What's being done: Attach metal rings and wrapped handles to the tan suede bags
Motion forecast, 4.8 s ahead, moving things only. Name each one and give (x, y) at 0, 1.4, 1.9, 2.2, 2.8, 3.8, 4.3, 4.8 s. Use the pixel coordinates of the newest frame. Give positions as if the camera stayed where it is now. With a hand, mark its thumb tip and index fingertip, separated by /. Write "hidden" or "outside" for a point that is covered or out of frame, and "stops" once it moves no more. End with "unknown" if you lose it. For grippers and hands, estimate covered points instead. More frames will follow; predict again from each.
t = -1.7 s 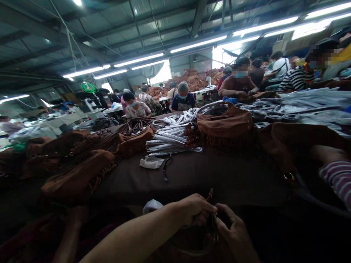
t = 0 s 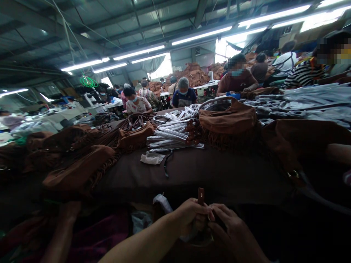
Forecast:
right hand: (211, 222)/(206, 212) (210, 224)/(206, 212) (209, 222)/(205, 210) (210, 225)/(204, 211) (211, 223)/(205, 210) (212, 221)/(206, 213) (213, 220)/(210, 209) (213, 221)/(211, 203)

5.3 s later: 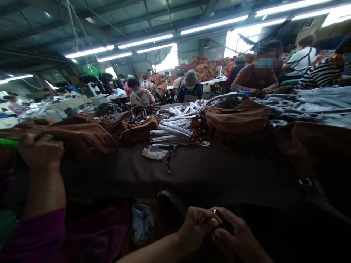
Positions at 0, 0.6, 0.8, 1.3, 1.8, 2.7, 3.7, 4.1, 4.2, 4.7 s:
tan suede bag: (204, 256) (203, 259) (201, 257) (200, 254) (214, 252) (210, 252) (203, 249) (196, 253) stops
white-wrapped handle with brown ends: (177, 203) (176, 206) (176, 206) (176, 203) (190, 199) (191, 196) (179, 192) stops
metal ring: (214, 214) (215, 217) (216, 219) (222, 211) (236, 213) (238, 213) (230, 214) (223, 217) stops
left hand: (219, 222)/(222, 227) (217, 221)/(219, 225) (216, 222)/(221, 226) (223, 223)/(222, 215) (232, 214)/(226, 200) (222, 220)/(216, 212) (226, 219)/(220, 213) (223, 228)/(215, 219) (219, 228)/(212, 221) (222, 223)/(216, 219)
right hand: (216, 227)/(211, 217) (215, 227)/(209, 218) (216, 226)/(211, 221) (221, 214)/(218, 217) (239, 215)/(229, 213) (238, 214)/(232, 217) (228, 216)/(225, 219) (222, 220)/(220, 219) (222, 221)/(220, 219) (220, 222)/(218, 221)

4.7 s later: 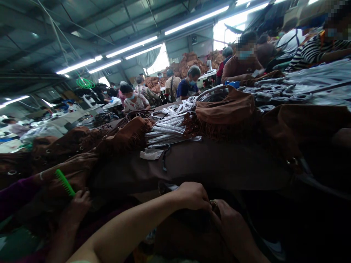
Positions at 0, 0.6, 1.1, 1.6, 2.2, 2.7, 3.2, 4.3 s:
white-wrapped handle with brown ends: (172, 188) (168, 188) (163, 189) (163, 189) (161, 189) (162, 193) (162, 193) hidden
metal ring: (212, 205) (212, 204) (211, 204) (210, 204) (210, 206) (210, 208) (211, 208) (205, 225)
left hand: (212, 208)/(208, 206) (211, 208)/(209, 210) (203, 210)/(206, 208) (204, 211)/(204, 210) (204, 213)/(203, 214) (209, 212)/(203, 210) (208, 206)/(203, 206) (208, 216)/(201, 212)
right hand: (210, 207)/(210, 208) (211, 207)/(210, 211) (213, 208)/(210, 208) (211, 208)/(210, 207) (212, 211)/(211, 209) (212, 213)/(210, 215) (211, 212)/(211, 215) (209, 224)/(207, 228)

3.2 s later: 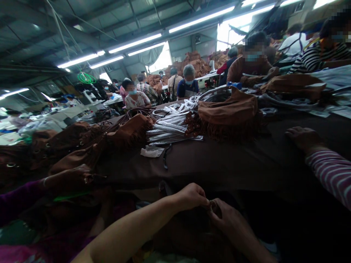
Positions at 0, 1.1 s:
metal ring: (212, 206) (205, 223)
left hand: (210, 205)/(204, 204) (209, 214)/(202, 210)
right hand: (212, 210)/(212, 213) (209, 222)/(208, 226)

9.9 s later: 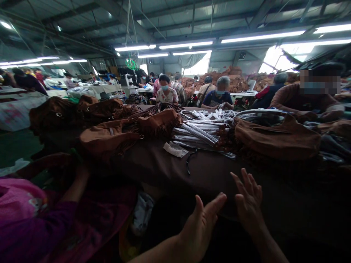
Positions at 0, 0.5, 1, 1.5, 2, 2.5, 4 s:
left hand: (196, 188)/(223, 188) (186, 173)/(207, 171) (211, 211)/(231, 214) (218, 214)/(242, 223) (235, 258)/(245, 229) (227, 245)/(236, 238) (247, 218)/(251, 220)
right hand: (239, 194)/(234, 173) (243, 195)/(240, 173) (221, 235)/(212, 204) (251, 222)/(233, 223) (242, 208)/(234, 217) (206, 226)/(214, 239) (214, 246)/(205, 231)

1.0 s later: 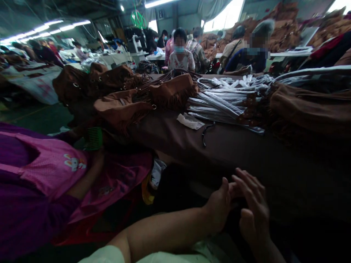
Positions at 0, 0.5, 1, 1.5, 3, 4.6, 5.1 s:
left hand: (229, 183)/(250, 189) (237, 188)/(266, 200) (248, 226)/(266, 205) (240, 214)/(250, 210) (271, 195)/(274, 197) unknown
right hand: (240, 207)/(231, 177) (277, 200)/(253, 197) (264, 185)/(253, 192) (220, 196)/(227, 207) (234, 218)/(221, 200) unknown

